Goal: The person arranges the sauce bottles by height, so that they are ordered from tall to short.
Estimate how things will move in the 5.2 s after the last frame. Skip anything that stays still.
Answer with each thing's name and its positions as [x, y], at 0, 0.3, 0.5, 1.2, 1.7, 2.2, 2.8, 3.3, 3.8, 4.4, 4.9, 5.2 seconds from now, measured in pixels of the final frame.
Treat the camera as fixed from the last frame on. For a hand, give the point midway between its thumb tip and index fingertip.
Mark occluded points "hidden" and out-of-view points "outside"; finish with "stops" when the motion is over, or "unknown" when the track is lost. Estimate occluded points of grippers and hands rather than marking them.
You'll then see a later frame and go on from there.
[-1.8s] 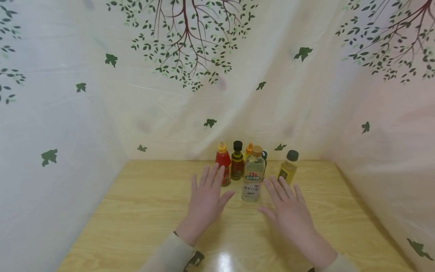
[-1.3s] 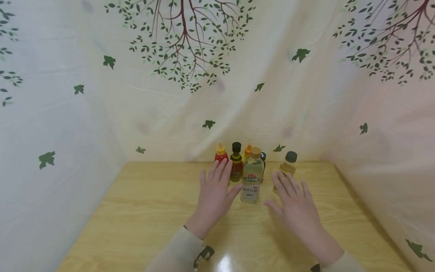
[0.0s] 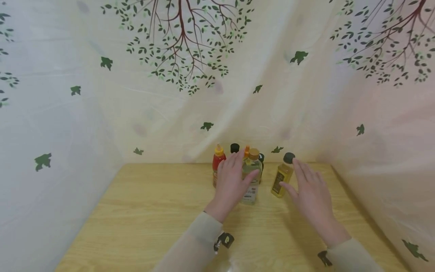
tall clear bottle with tan cap: [251, 177] [251, 177] [251, 177] [251, 177] [251, 177] [251, 177] [242, 180] [229, 183] [213, 182] [193, 181] [178, 181] [172, 182]
left hand: [252, 159] [254, 158] [255, 157] [256, 156] [256, 156] [254, 155] [246, 156] [231, 158] [214, 158] [192, 156] [175, 157] [167, 156]
right hand: [288, 172] [289, 169] [289, 167] [288, 160] [289, 159] [289, 161] [285, 171] [286, 174] stops

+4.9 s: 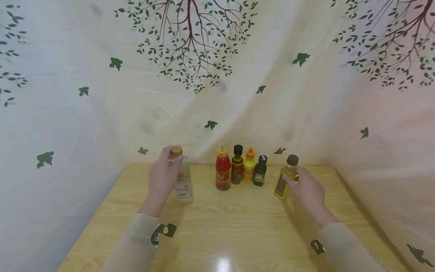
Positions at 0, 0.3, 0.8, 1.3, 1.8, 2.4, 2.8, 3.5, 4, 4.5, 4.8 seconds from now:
tall clear bottle with tan cap: [181, 175] [175, 175] [168, 175] [164, 173] [163, 171] [164, 166] [164, 166] [164, 167] [163, 168] stops
yellow oil bottle with green cap: [286, 177] [287, 177] [286, 177] [286, 177] [285, 176] [283, 175] [280, 175] [253, 173] [229, 173] [210, 175] [202, 173]
left hand: [180, 152] [172, 152] [163, 151] [158, 149] [157, 148] [158, 144] [159, 144] [160, 145] [158, 146] stops
right hand: [288, 175] [289, 176] [289, 175] [289, 174] [288, 173] [286, 171] [282, 170] [254, 171] [230, 174] [212, 172] [202, 170]

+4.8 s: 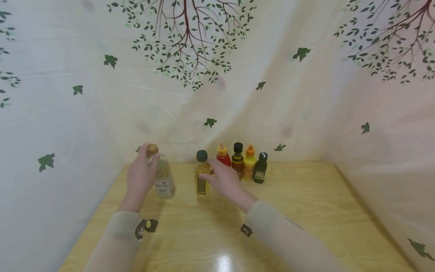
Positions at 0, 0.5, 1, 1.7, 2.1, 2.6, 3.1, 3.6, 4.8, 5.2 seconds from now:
tall clear bottle with tan cap: [162, 172] [164, 163] stops
yellow oil bottle with green cap: [202, 173] [192, 164] [186, 167] [180, 169] stops
right hand: [202, 170] [191, 160] [185, 162] [179, 164] [180, 164] [179, 164] [184, 160] [199, 147] [183, 161] [179, 164]

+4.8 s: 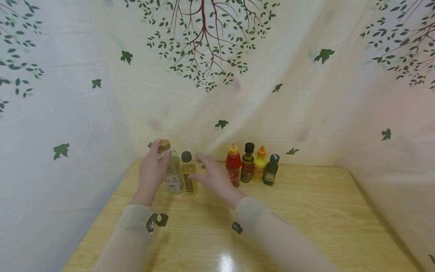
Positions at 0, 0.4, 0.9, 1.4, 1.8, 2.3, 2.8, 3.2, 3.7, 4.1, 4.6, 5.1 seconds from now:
yellow oil bottle with green cap: [190, 174] [190, 174] [192, 176] [196, 181] [198, 185] [200, 190] stops
red sauce squeeze bottle: [233, 165] [233, 165] [233, 165] [233, 165] [233, 165] [233, 165] [233, 165] [233, 165] [232, 171] [220, 166] [205, 164] [195, 169]
right hand: [193, 165] [189, 168] [192, 171] [196, 175] [199, 179] [203, 185] [228, 161] [234, 151] [230, 153] [220, 147] [204, 150] [193, 154]

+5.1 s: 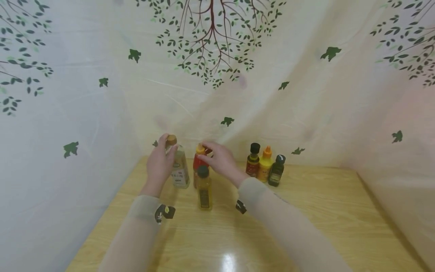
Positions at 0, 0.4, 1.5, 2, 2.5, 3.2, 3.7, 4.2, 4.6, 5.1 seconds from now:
yellow oil bottle with green cap: [205, 188] [205, 188] [205, 188] [205, 188] [206, 191] [222, 181] [224, 173] [222, 174] stops
red sauce squeeze bottle: [200, 164] [198, 168] [203, 175] stops
right hand: [199, 150] [196, 154] [209, 165] [202, 174] [205, 180] [223, 170] [225, 162] [222, 163] stops

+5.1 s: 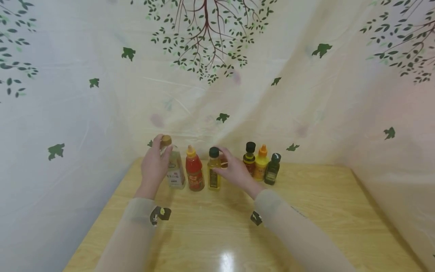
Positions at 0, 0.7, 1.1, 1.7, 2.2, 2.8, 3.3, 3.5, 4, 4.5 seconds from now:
dark bottle with black cap and red label: [249, 160] [249, 160] [249, 160] [249, 160] [249, 160] [249, 160] [247, 159] [247, 158] [245, 158] [239, 164]
right hand: [214, 157] [213, 159] [214, 159] [232, 148] [246, 143] [247, 146] [247, 145] [247, 145] [244, 144] [238, 149]

